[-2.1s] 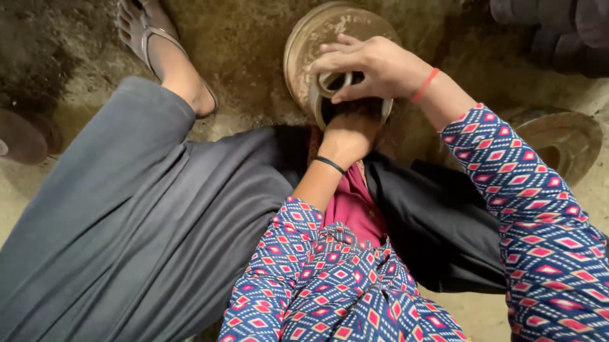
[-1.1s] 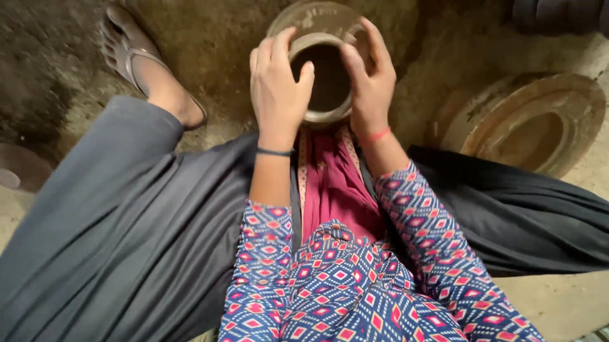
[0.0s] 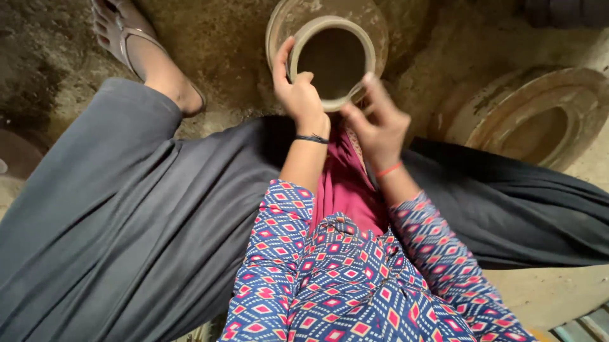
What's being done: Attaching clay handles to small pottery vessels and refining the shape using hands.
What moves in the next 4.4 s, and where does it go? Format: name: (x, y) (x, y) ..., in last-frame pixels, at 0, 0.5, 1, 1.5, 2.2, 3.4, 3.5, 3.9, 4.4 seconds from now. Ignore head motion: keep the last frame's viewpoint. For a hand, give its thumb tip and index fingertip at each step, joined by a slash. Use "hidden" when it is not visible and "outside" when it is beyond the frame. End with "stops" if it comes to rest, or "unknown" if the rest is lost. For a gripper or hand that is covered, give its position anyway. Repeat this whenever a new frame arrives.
round clay pot with smooth rim: (331, 65) (327, 57) (335, 67) (342, 70) (340, 67) (345, 65) (345, 65) (350, 72) (350, 63)
small ring-shaped smoothing tool: (363, 95) (349, 35) (351, 32) (381, 109) (355, 37) (392, 79) (389, 67) (343, 37) (386, 106)
left hand: (312, 76)/(291, 39) (302, 53)/(281, 37) (306, 60)/(319, 22) (326, 91)/(298, 81) (317, 56)/(326, 22) (312, 69)/(315, 24) (312, 67)/(320, 21) (316, 67)/(325, 25) (316, 66)/(315, 26)
right hand: (346, 107)/(369, 75) (338, 43)/outside (343, 49)/(346, 10) (366, 114)/(386, 88) (346, 52)/(349, 9) (379, 77)/(403, 58) (373, 64)/(400, 43) (338, 53)/(331, 10) (388, 113)/(397, 85)

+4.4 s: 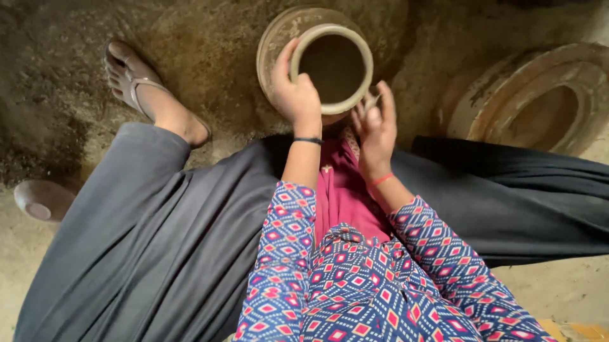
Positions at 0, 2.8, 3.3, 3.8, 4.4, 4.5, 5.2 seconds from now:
small ring-shaped smoothing tool: (371, 104) (297, 73) (302, 79) (298, 77) (325, 89) (331, 91) (378, 113)
angular pinkish clay pot: hidden hidden hidden hidden outside outside (363, 167)
right hand: (373, 109)/(380, 82) (293, 92)/(295, 55) (296, 95)/(295, 63) (292, 95)/(292, 64) (312, 98)/(310, 69) (331, 79)/(329, 54) (400, 95)/(358, 110)

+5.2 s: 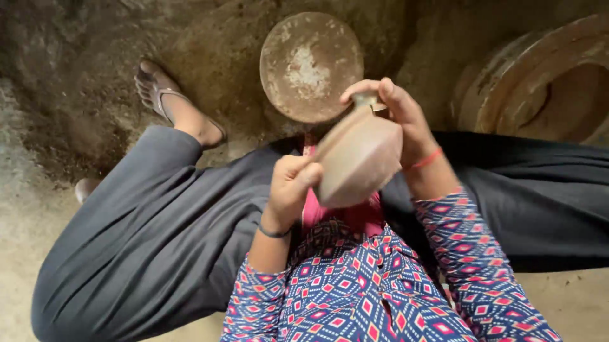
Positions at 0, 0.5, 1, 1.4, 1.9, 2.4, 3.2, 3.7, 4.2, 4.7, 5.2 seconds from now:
small ring-shaped smoothing tool: (367, 100) (382, 101) (394, 115) (374, 161) (348, 129) (362, 162) (356, 126) (375, 177) (380, 205) (348, 142) (370, 183)
angular pinkish clay pot: (358, 157) (339, 165) (334, 153) (331, 164) (348, 185) (316, 156) (357, 179) (321, 162) (331, 191) (356, 195) (318, 170)
left hand: (308, 168)/(309, 187) (285, 152)/(332, 130) (306, 159)/(339, 137) (339, 216)/(364, 196) (373, 246)/(381, 227) (279, 169)/(325, 145) (373, 240)/(382, 211) (281, 171)/(318, 138) (334, 248)/(368, 229) (366, 263)/(384, 236) (275, 175)/(317, 147)
right hand: (386, 79)/(348, 98) (393, 105)/(374, 80) (396, 134)/(381, 96) (369, 184)/(366, 135) (359, 133)/(338, 114) (360, 171)/(356, 118) (367, 126)/(343, 114) (380, 181)/(371, 132) (381, 225)/(371, 171) (359, 142)/(335, 136) (368, 184)/(361, 139)

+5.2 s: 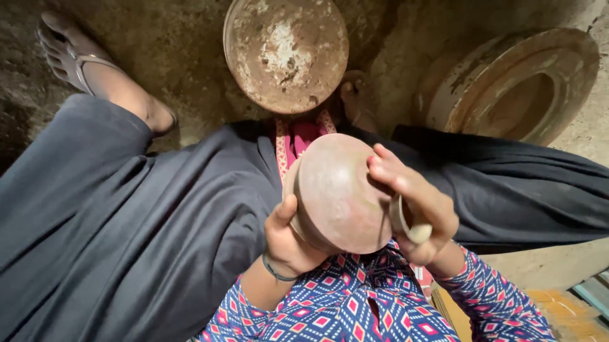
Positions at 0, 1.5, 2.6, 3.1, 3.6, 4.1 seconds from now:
small ring-shaped smoothing tool: (408, 219) (444, 216) (333, 160) (329, 152) (331, 147) (350, 45)
angular pinkish clay pot: (340, 194) (384, 195) (338, 136) (328, 142) (326, 149) (329, 61)
left hand: (290, 201)/(326, 156) (413, 260)/(413, 232) (278, 128)/(335, 125) (298, 148)/(320, 139) (299, 134)/(327, 148) (296, 27)/(326, 71)
right hand: (404, 217)/(399, 166) (439, 240)/(428, 169) (313, 179)/(338, 108) (306, 175)/(323, 113) (309, 169)/(324, 107) (320, 80)/outside

